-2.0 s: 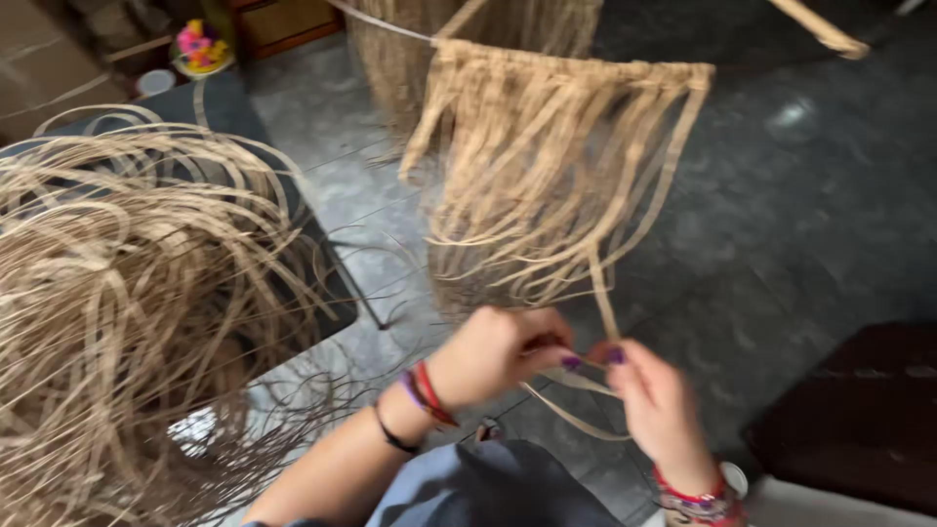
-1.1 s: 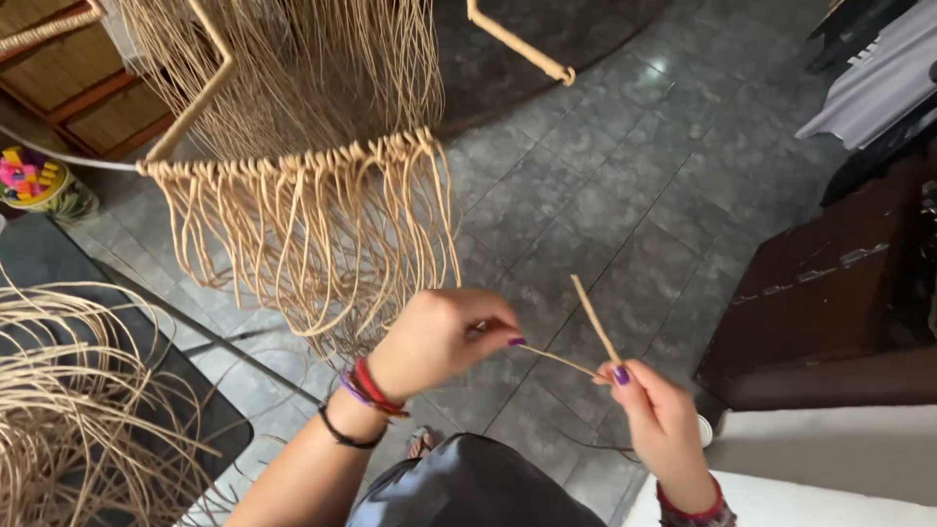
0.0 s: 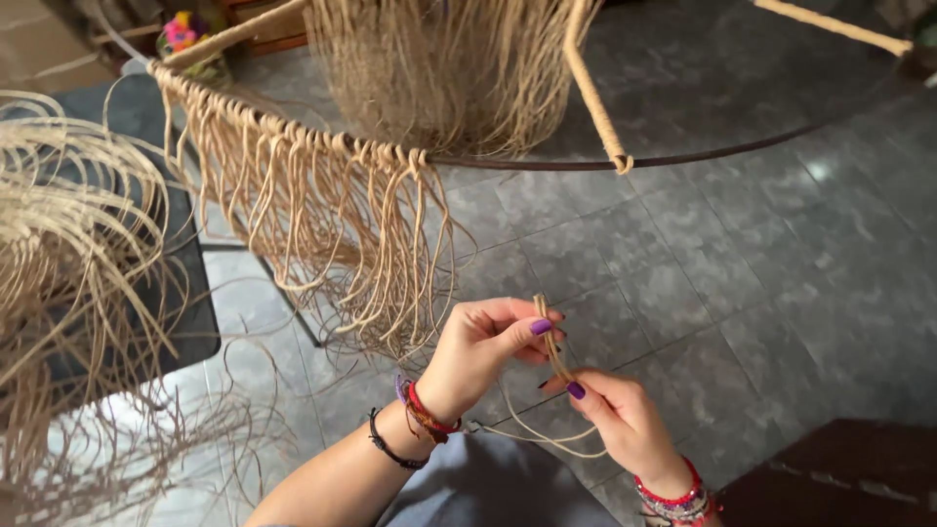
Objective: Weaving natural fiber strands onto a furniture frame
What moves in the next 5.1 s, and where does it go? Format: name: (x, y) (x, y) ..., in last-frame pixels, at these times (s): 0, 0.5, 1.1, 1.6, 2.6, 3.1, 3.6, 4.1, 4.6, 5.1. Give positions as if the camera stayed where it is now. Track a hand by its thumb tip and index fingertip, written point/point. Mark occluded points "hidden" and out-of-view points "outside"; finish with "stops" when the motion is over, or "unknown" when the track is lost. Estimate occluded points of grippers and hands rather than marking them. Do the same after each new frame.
tan fiber strand: (564, 417) (567, 358) (515, 323) (552, 334) (531, 344) (531, 323) (509, 326) (518, 294) (434, 130) (523, 228)
left hand: (544, 323)/(558, 322) (446, 311)/(414, 280) (388, 351)/(375, 362) (446, 364)/(446, 370) (464, 359)/(456, 361) (482, 346)/(481, 344) (435, 320)/(445, 307) (461, 318)/(466, 278) (481, 277)/(481, 214) (511, 264)/(496, 291)
right hand: (573, 387)/(549, 392) (637, 370)/(618, 377) (646, 346)/(631, 348) (661, 343)/(646, 343) (617, 348)/(608, 358) (589, 325)/(568, 321) (577, 334)/(580, 347) (602, 271)/(577, 274) (505, 139)/(498, 135) (551, 264)/(547, 271)

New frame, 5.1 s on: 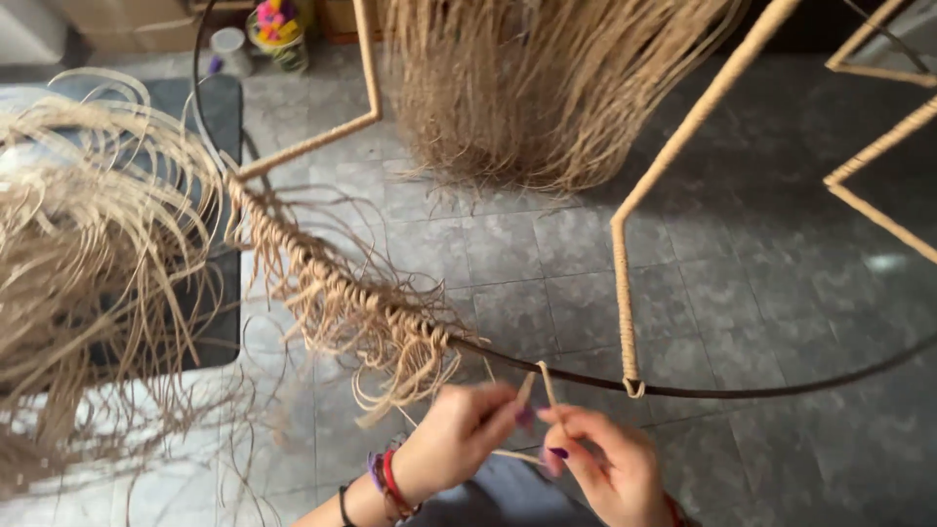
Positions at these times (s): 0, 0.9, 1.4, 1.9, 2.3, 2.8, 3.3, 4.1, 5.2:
tan fiber strand: (545, 381) (549, 402) (526, 416) (552, 395) (544, 398) (559, 419) (578, 405) (578, 405) (572, 417)
left hand: (525, 410)/(504, 433) (498, 391)/(508, 371) (482, 451)/(425, 447) (532, 407)/(493, 399) (412, 365)/(389, 351) (405, 386)/(453, 365) (508, 392)/(533, 365) (440, 396)/(497, 359) (546, 400)/(575, 369)
right hand: (562, 439)/(558, 438) (561, 420)/(541, 418) (560, 416)/(547, 414) (577, 403)/(542, 367) (563, 395)/(552, 408) (581, 417)/(561, 437) (586, 427)/(580, 450) (585, 425)/(581, 450) (575, 437)/(552, 433)

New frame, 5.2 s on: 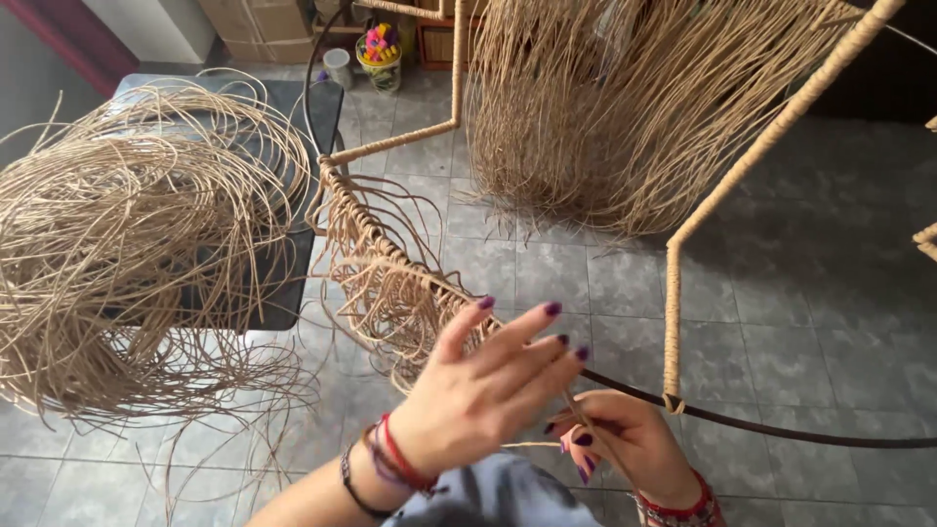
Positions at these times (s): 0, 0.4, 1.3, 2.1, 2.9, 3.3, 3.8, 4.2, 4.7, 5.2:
tan fiber strand: (574, 407) (565, 390) (518, 395) (519, 363) (466, 372) (438, 320) (505, 353) (522, 341) hidden hidden
left hand: (548, 377)/(580, 355) (484, 375)/(528, 365) (479, 286)/(474, 349) (470, 222)/(463, 283) (395, 389)/(399, 439) (411, 364)/(418, 384) (510, 380)/(544, 334) (488, 458)/(507, 376) (145, 404)/(141, 362) (47, 330)/(42, 294)
right hand: (575, 433)/(554, 429) (570, 422)/(555, 428) (540, 431)/(550, 424) (535, 453)/(517, 449) (513, 375)/(523, 371) (542, 359)/(548, 358) (587, 341)/(591, 341) (554, 400)/(560, 353) (217, 397)/(194, 372) (84, 268)/(59, 244)

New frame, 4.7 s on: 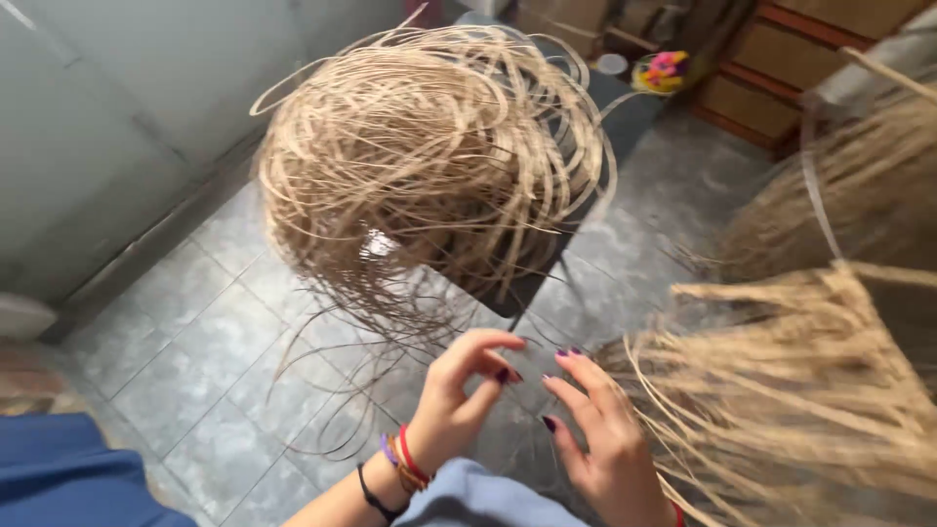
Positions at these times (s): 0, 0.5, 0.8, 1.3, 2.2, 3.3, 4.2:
tan fiber strand: hidden hidden (399, 186) (464, 165) (475, 137) (447, 126) (430, 150)
left hand: (493, 384)/(518, 347) (420, 250)/(432, 217) (418, 207)/(425, 195) (439, 100)/(467, 93) (416, 62)/(440, 70) (466, 94)/(484, 132) (489, 131)/(489, 132)
right hand: (556, 420)/(547, 381) (458, 205)/(451, 175) (434, 164)/(428, 160) (475, 178)/(482, 192) (528, 189)/(513, 191) (500, 165)/(520, 147) (508, 162)/(497, 156)

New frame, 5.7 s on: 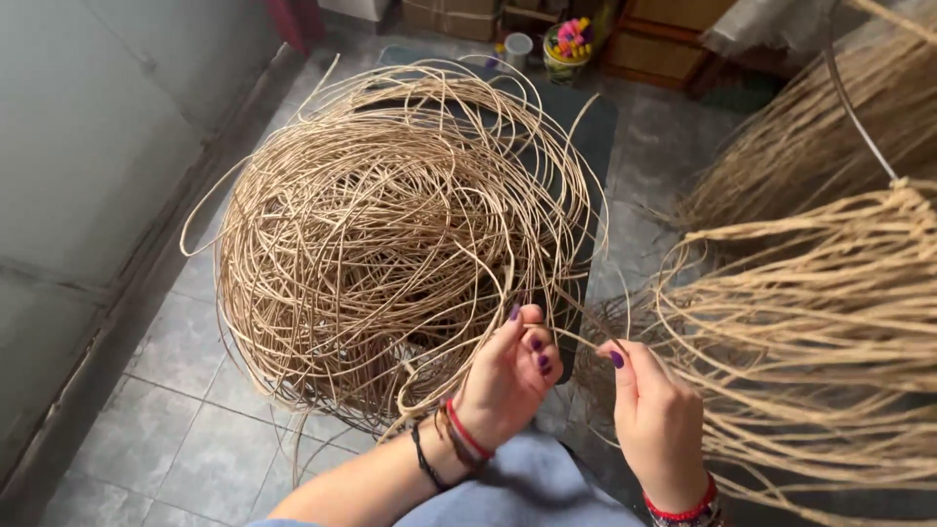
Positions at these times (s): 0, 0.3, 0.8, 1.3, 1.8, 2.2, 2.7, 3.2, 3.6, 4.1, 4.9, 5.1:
tan fiber strand: (564, 334) (556, 357) (555, 355) (509, 334) (452, 322) (418, 271) (419, 238) (439, 234) (447, 230) (459, 226) (537, 294) (586, 367)
left hand: (519, 318)/(532, 314) (480, 312)/(506, 315) (493, 318)/(506, 300) (529, 373)/(526, 346) (404, 328)/(412, 317) (319, 250)/(334, 247) (367, 219)/(366, 213) (362, 164)/(360, 159) (416, 198)/(426, 196) (346, 169)/(350, 144) (491, 213)/(515, 239) (584, 338)/(601, 356)
right hand: (618, 358)/(605, 350) (652, 410)/(641, 422) (644, 399)/(638, 422) (559, 336)/(541, 338) (502, 314)/(495, 334) (500, 272)/(493, 297) (492, 254)/(489, 277) (553, 263)/(542, 276) (498, 268)/(484, 262) (582, 299)/(573, 305) (580, 359)/(557, 352) (595, 394)/(584, 383)

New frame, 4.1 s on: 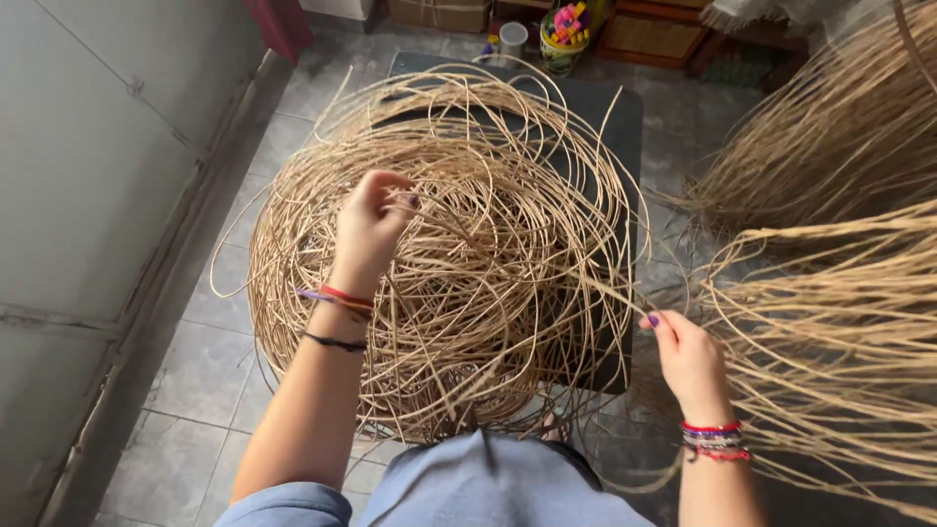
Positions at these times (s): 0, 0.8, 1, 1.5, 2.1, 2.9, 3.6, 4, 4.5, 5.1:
tan fiber strand: (527, 256) (641, 334) (699, 408) outside outside outside outside outside outside outside
left hand: (407, 208)/(410, 181) (597, 258)/(620, 282) (710, 386)/(727, 401) outside outside outside outside outside outside outside
right hand: (658, 321)/(645, 326) (686, 396)/(654, 387) (706, 432)/(686, 417) outside outside outside outside outside outside outside

